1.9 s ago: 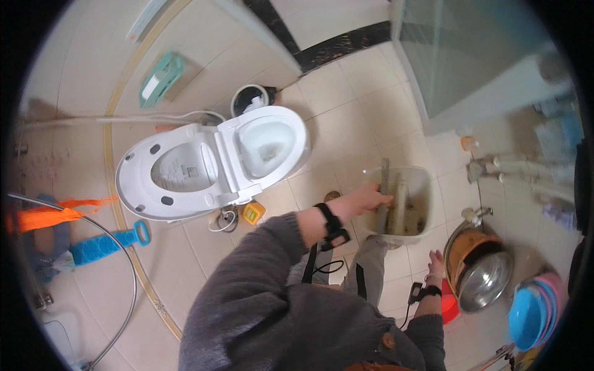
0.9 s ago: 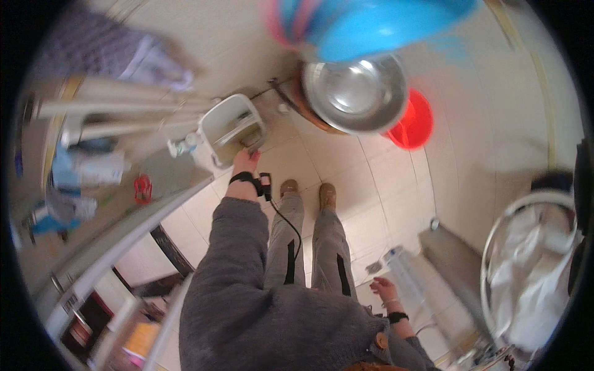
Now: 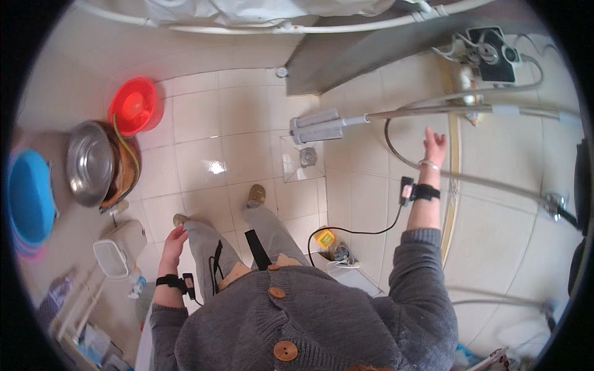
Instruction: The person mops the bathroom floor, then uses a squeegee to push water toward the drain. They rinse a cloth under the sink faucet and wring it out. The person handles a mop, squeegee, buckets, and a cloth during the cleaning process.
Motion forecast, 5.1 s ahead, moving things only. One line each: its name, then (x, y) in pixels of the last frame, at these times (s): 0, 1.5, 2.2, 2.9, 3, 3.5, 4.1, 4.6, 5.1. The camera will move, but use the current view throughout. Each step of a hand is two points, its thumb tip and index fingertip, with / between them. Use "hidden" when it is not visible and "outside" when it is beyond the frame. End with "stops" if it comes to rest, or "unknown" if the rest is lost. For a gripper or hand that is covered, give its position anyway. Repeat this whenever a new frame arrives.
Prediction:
flat mop with steel handle: (408, 113) (63, 303) (58, 253) (59, 230) stops
frosted glass door: (146, 339) (146, 339) outside outside outside outside outside outside outside
green long-handled squeegee: hidden hidden outside outside outside outside outside (163, 343) (170, 329)
left hand: (187, 232)/(183, 226) outside outside outside outside outside outside outside outside

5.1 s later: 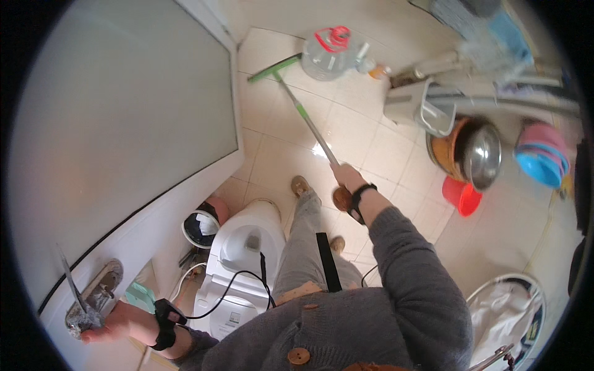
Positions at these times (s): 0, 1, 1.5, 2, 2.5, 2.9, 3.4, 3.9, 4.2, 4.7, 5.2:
frosted glass door: (125, 139) (240, 173) (383, 229) (380, 136) (372, 82) (413, 103) (415, 97) (408, 117) (438, 165) stops
green long-handled squeegee: (304, 115) (420, 214) (380, 278) (338, 245) (374, 306) (449, 243) (408, 294) (450, 263) (389, 303) (433, 293) (438, 271)
left hand: (83, 333)/(69, 307) (65, 309)/(48, 291) (376, 280)/outside unknown
right hand: (334, 167)/(337, 170) (391, 241)/(385, 246) (363, 323)/(360, 329) (335, 263)/(335, 262) (358, 334)/(353, 339) (411, 259)/(404, 263) (384, 320)/(375, 327) (415, 280)/(405, 284) (360, 324)/(351, 328) (398, 297)/(391, 299) (397, 287)/(385, 290)

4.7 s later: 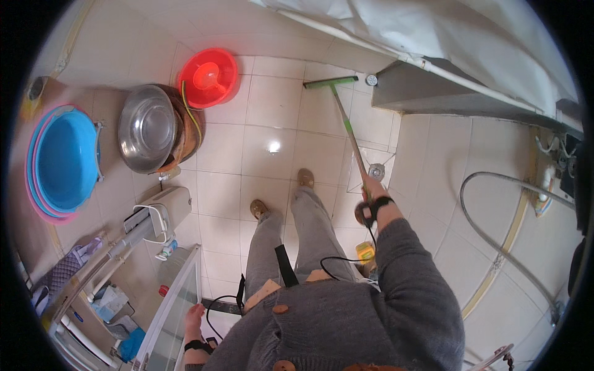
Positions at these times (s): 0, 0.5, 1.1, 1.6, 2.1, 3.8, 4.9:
green long-handled squeegee: (348, 128) (288, 167) (347, 208) (330, 216) (362, 172) (274, 290) (296, 278)
left hand: (201, 304)/(201, 304) (181, 290)/(182, 289) (199, 304)/(200, 303) (198, 307)/(197, 306) (194, 261)/(193, 259) (219, 184)/(217, 179) (296, 91)/(293, 85)
right hand: (366, 176)/(364, 192) (325, 214)/(335, 220) (366, 258)/(369, 265) (364, 257)/(365, 255) (399, 226)/(407, 230) (243, 323)/(233, 326) (290, 267)/(286, 262)

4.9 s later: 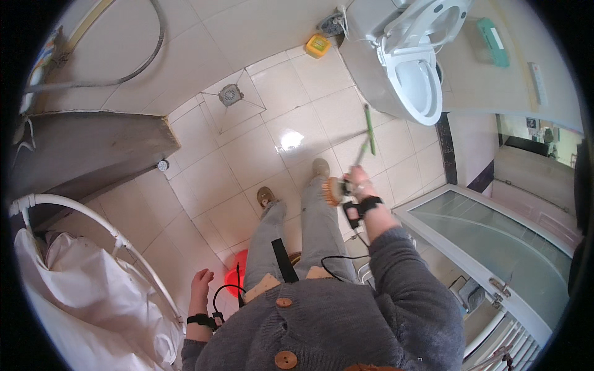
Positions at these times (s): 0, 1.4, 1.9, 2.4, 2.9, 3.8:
green long-handled squeegee: (361, 153) (387, 215) (475, 179) (474, 160) (420, 205) (373, 186)
left hand: (208, 271)/(208, 269) (215, 232)/(212, 231) (276, 216)/(271, 211) (260, 221)/(255, 220) (222, 185)/(221, 184) (199, 198)/(198, 197)
right hand: (350, 168)/(348, 173) (389, 276)/(392, 261) (457, 245)/(465, 230) (464, 218)/(469, 202) (410, 286)/(417, 266) (375, 253)/(377, 235)

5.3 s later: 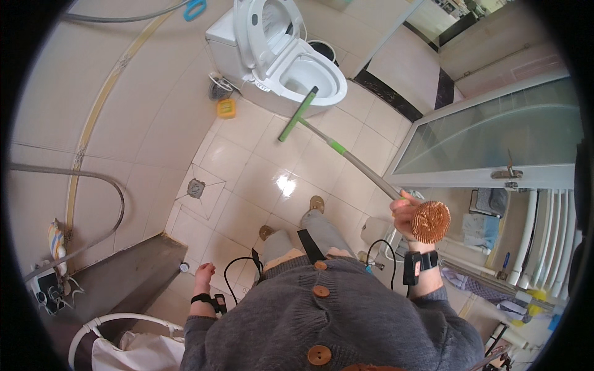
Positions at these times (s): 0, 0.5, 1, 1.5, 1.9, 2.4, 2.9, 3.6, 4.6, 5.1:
green long-handled squeegee: (338, 147) (381, 172) (361, 183) (327, 136) (364, 147) (380, 132) (293, 153) (251, 186) (275, 203) (236, 170)
left hand: (211, 263)/(211, 263) (218, 254)/(218, 254) (218, 277)/(217, 277) (235, 268)/(233, 269) (238, 255)/(234, 257) (240, 277)/(235, 279) (239, 288)/(237, 288) (238, 322)/(239, 322) (250, 314)/(252, 314) (214, 263)/(214, 267)
right hand: (404, 193)/(408, 205) (405, 233)/(406, 216) (387, 249)/(389, 229) (352, 178)/(348, 165) (383, 187)/(381, 174) (379, 156)/(382, 154) (306, 184)/(306, 177) (271, 210)/(269, 215) (320, 205)/(316, 197) (286, 172)/(282, 167)

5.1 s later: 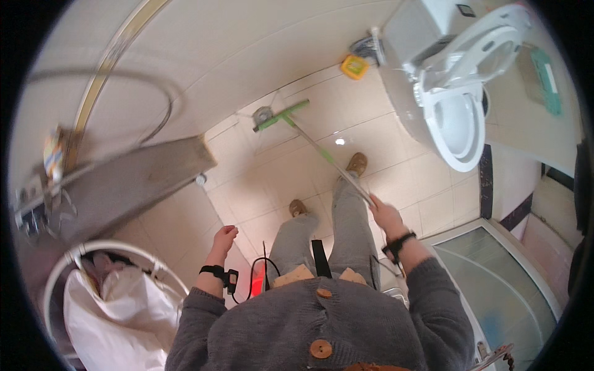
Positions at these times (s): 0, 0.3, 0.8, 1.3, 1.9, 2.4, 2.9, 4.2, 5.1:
frosted glass door: (497, 288) (497, 288) (497, 288) (497, 288) (497, 288) (497, 288) (497, 288) (564, 224) (554, 191)
green long-handled squeegee: (327, 156) (399, 178) (381, 199) (397, 147) (297, 152) (365, 211) (393, 315) (463, 320) (470, 276)
yellow detergent bottle: (354, 66) (354, 66) (359, 66) (304, 102) (220, 229) (229, 208) (437, 279) (529, 299) (548, 234)
left hand: (237, 228)/(235, 227) (322, 134)/(316, 136) (362, 78)/(345, 60) (307, 115)/(295, 89) (228, 244)/(201, 218) (234, 223)/(214, 185) (414, 276)/(454, 273) (537, 291)/(533, 298) (545, 248)/(552, 227)
right hand: (372, 206)/(372, 194) (424, 243)/(430, 230) (388, 260)/(391, 258) (403, 218)/(405, 214) (290, 205)/(300, 192) (359, 267)/(366, 254) (383, 319)/(383, 313) (458, 333)/(461, 326) (471, 281)/(468, 281)

